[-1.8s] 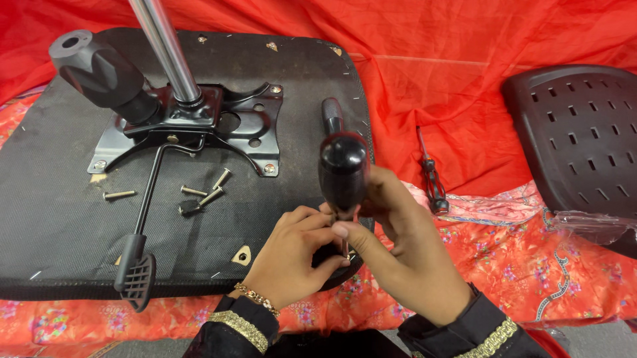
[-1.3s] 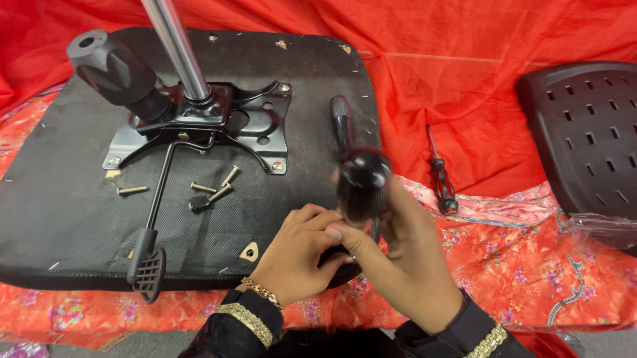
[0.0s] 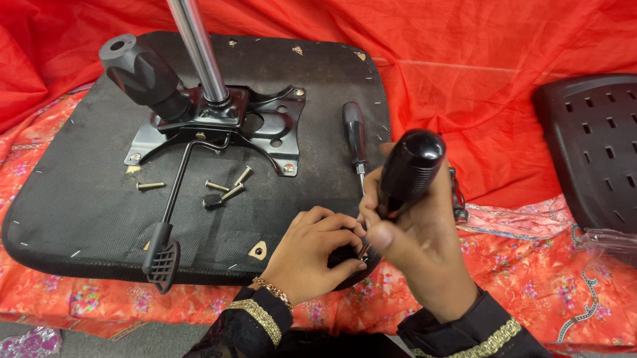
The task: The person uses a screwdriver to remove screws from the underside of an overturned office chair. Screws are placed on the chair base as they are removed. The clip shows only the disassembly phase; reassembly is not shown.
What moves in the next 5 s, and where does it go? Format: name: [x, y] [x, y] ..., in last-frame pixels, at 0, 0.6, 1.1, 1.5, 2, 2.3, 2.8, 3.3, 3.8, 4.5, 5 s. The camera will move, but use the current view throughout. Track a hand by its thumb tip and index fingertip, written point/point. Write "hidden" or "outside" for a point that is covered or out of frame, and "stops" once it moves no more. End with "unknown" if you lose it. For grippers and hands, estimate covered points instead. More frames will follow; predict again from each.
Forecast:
large screwdriver with glossy black handle: [402, 186] [410, 189] [386, 190] [401, 214] [389, 180] [413, 195] [412, 196] [401, 196] [413, 209] [404, 196] [399, 185]
left hand: [360, 268]/[352, 255] [346, 223]/[367, 184] [432, 223]/[418, 164] [455, 251]/[454, 149] [441, 204]/[383, 164] [428, 234]/[457, 144] [456, 212]/[432, 154] [436, 222]/[423, 163] [442, 235]/[428, 159] [448, 211]/[415, 157] [421, 216]/[429, 137]
right hand: [366, 222]/[395, 150] [365, 230]/[391, 176] [363, 235]/[373, 171] [360, 221]/[365, 191] [374, 242]/[387, 190] [383, 254]/[374, 247] [389, 246]/[388, 206] [372, 242]/[376, 184] [384, 255]/[391, 187] [382, 254]/[382, 205] [379, 243]/[378, 197]

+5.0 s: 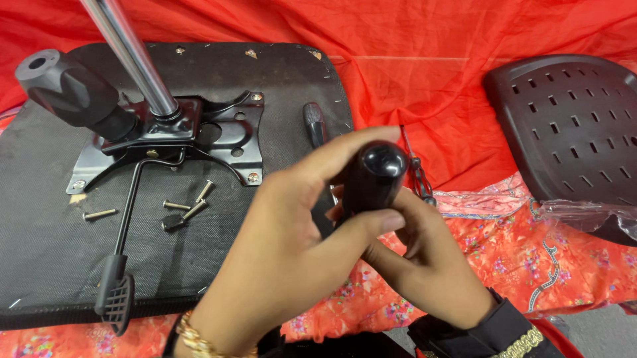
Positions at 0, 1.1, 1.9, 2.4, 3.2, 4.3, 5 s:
large screwdriver with glossy black handle: [370, 186] [367, 179] [371, 201] [371, 192] [357, 180] [337, 182] [338, 188]
left hand: [395, 219]/[395, 135] [339, 270]/[324, 258] [331, 269]/[333, 255] [333, 273]/[332, 251] [331, 269]/[327, 263] [343, 270]/[327, 256] [363, 221]/[347, 158]
right hand: [356, 247]/[351, 199] [363, 221]/[352, 177] [326, 231]/[338, 193] [332, 223]/[347, 175] [340, 214]/[350, 160] [338, 200]/[323, 152] [364, 201]/[341, 163]

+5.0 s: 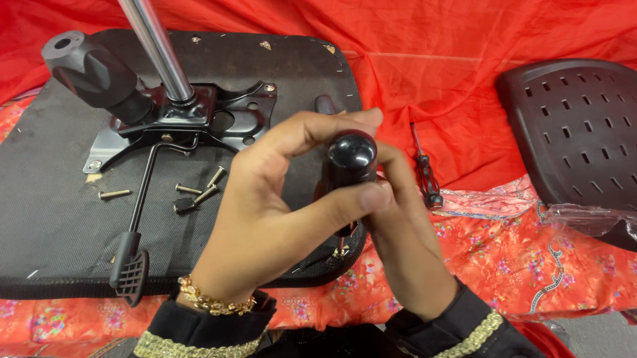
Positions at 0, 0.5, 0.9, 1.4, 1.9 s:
large screwdriver with glossy black handle: [349, 172] [361, 170] [361, 180] [372, 175] [381, 175]
left hand: [373, 201]/[360, 142] [378, 212]/[394, 101] [431, 212]/[405, 133] [417, 200]/[380, 138] [418, 210]/[391, 131]
right hand: [374, 186]/[352, 151] [357, 212]/[352, 159] [347, 230]/[344, 187] [349, 233]/[345, 183] [353, 240]/[351, 189]

